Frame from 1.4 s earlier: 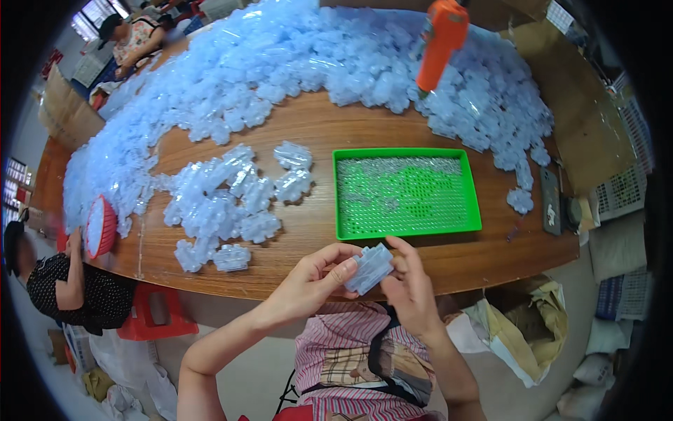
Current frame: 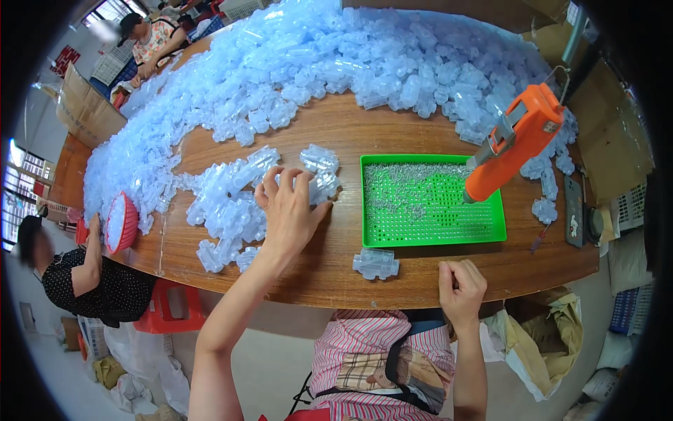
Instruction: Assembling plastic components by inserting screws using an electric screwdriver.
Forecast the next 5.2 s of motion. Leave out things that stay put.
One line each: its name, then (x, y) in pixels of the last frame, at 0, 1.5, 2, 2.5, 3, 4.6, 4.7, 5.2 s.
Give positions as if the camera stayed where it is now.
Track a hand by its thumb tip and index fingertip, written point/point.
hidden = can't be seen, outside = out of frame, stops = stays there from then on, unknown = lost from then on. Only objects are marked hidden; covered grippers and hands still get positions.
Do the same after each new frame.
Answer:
translucent blue plastic component: (316, 189) (422, 259) (417, 260) (432, 261) stops
translucent blue plastic component: (320, 160) (432, 293) (465, 263) stops
translucent blue plastic component: (284, 229) (284, 229) (284, 229) (284, 229) (290, 193) (494, 254) stops
left hand: (320, 204)/(309, 177) (413, 313)/(432, 264) (404, 277)/(412, 258) (366, 242)/(353, 207) (296, 204)/(276, 188) (397, 280)/(415, 248) (403, 282)/(418, 247) (332, 208)/(333, 191)
right hand: (444, 264)/(446, 270) (430, 298)/(439, 271) (466, 263)/(477, 250) (498, 266)/(504, 255) (486, 268)/(488, 265) (493, 258)/(501, 247) (498, 261)/(514, 248) (413, 211)/(424, 175)

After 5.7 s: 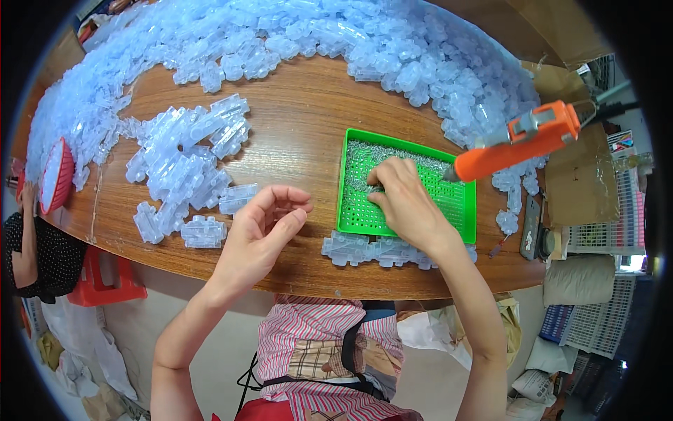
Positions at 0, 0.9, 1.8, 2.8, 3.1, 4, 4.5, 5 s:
handful of small silver screws: hidden (386, 188) (390, 259) (410, 314) stops
left hand: (301, 214)/(304, 199) (326, 201)/(331, 189) (394, 189)/(444, 186) (433, 274)/(457, 283) (432, 274)/(452, 280) (428, 270)/(452, 282) (429, 269)/(454, 284) (426, 270)/(449, 288)
right hand: (375, 195)/(376, 182) (382, 196)/(379, 185) (425, 263)/(420, 247) (482, 264)/(484, 264) (469, 261)/(471, 259) (469, 290)/(471, 282) (416, 312)/(421, 302) (473, 281)/(475, 273)

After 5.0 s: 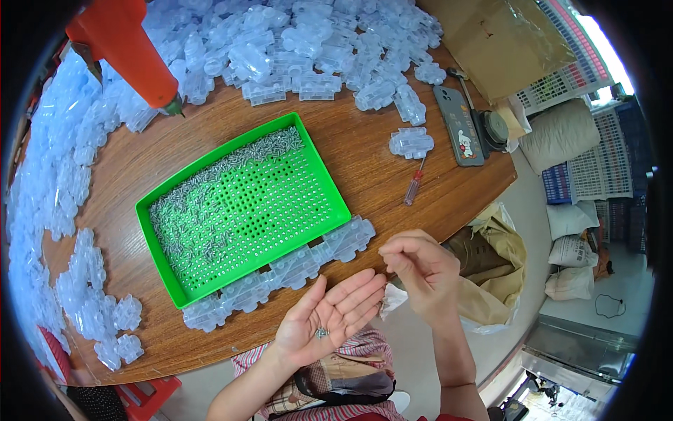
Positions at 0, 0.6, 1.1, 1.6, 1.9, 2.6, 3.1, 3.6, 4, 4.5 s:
left hand: (321, 275)/(371, 273) (324, 278)/(371, 275) (351, 287)/(367, 285) (346, 281)/(365, 289) (328, 282)/(360, 290) (322, 281)/(357, 284) (319, 271)/(367, 270) (312, 278)/(361, 276) (323, 279)/(368, 276) (322, 278)/(365, 273)
right hand: (390, 257)/(386, 248) (371, 256)/(374, 249) (376, 291)/(378, 276) (374, 276)/(376, 267) (371, 251)/(371, 245) (373, 254)/(373, 245) (343, 335)/(331, 326) (340, 319)/(338, 311) (356, 299)/(352, 299) (354, 253)/(347, 246)

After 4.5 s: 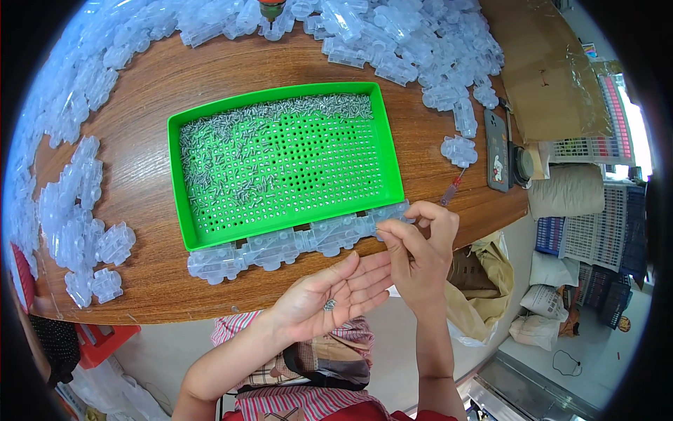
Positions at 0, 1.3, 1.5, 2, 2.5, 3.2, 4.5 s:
left hand: (352, 252)/(388, 258) (349, 247)/(392, 258) (352, 247)/(394, 258) (347, 250)/(391, 260) (347, 253)/(384, 262) (347, 250)/(389, 259) (351, 269)/(384, 270)
right hand: (386, 235)/(384, 226) (357, 299)/(359, 288) (361, 300)/(361, 287) (364, 295)/(363, 290) (369, 234)/(375, 227) (361, 302)/(356, 289) (354, 249)/(355, 243)

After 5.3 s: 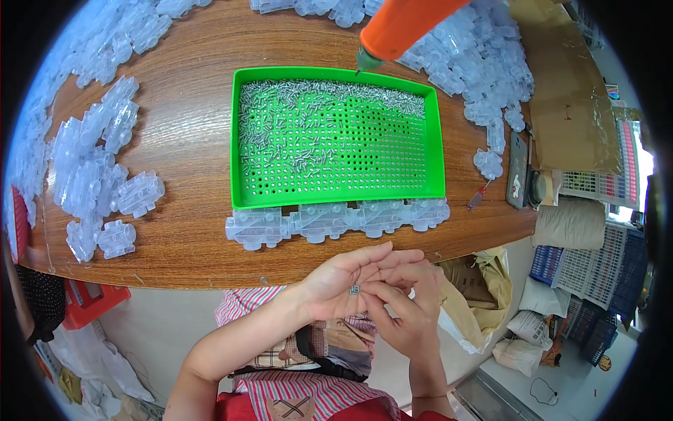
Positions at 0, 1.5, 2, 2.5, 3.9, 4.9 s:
handful of small silver screws: (354, 289) (352, 293) (354, 291) (353, 292) (313, 297) (311, 292)
left hand: (385, 244)/(419, 257) (381, 251)/(414, 257) (381, 247)/(416, 254) (385, 241)/(418, 254) (349, 252)/(385, 262) (338, 244)/(379, 257)
right hand: (367, 297)/(368, 285) (378, 237)/(381, 228) (373, 231)/(376, 223) (396, 240)/(405, 236) (373, 238)/(379, 231) (334, 296)/(325, 288)

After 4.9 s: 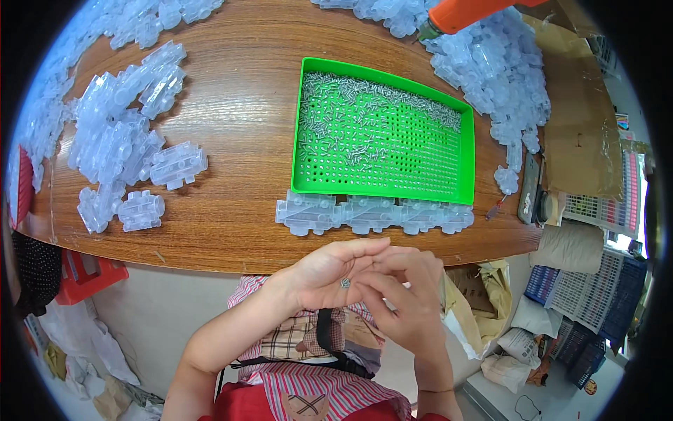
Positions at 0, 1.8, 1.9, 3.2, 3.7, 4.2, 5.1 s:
handful of small silver screws: (345, 283) (346, 286) (347, 286) (344, 287) (344, 285) (332, 287) (311, 292)
left hand: (378, 239)/(411, 254) (382, 243)/(412, 262) (383, 242)/(413, 262) (371, 237)/(408, 260) (378, 237)/(413, 259) (379, 233)/(413, 261) (343, 248)/(381, 265)
right hand: (368, 288)/(364, 279) (387, 274)/(389, 263) (382, 280)/(381, 269) (363, 226)/(363, 214) (364, 293)/(366, 282) (350, 290)/(352, 280) (348, 226)/(348, 218)

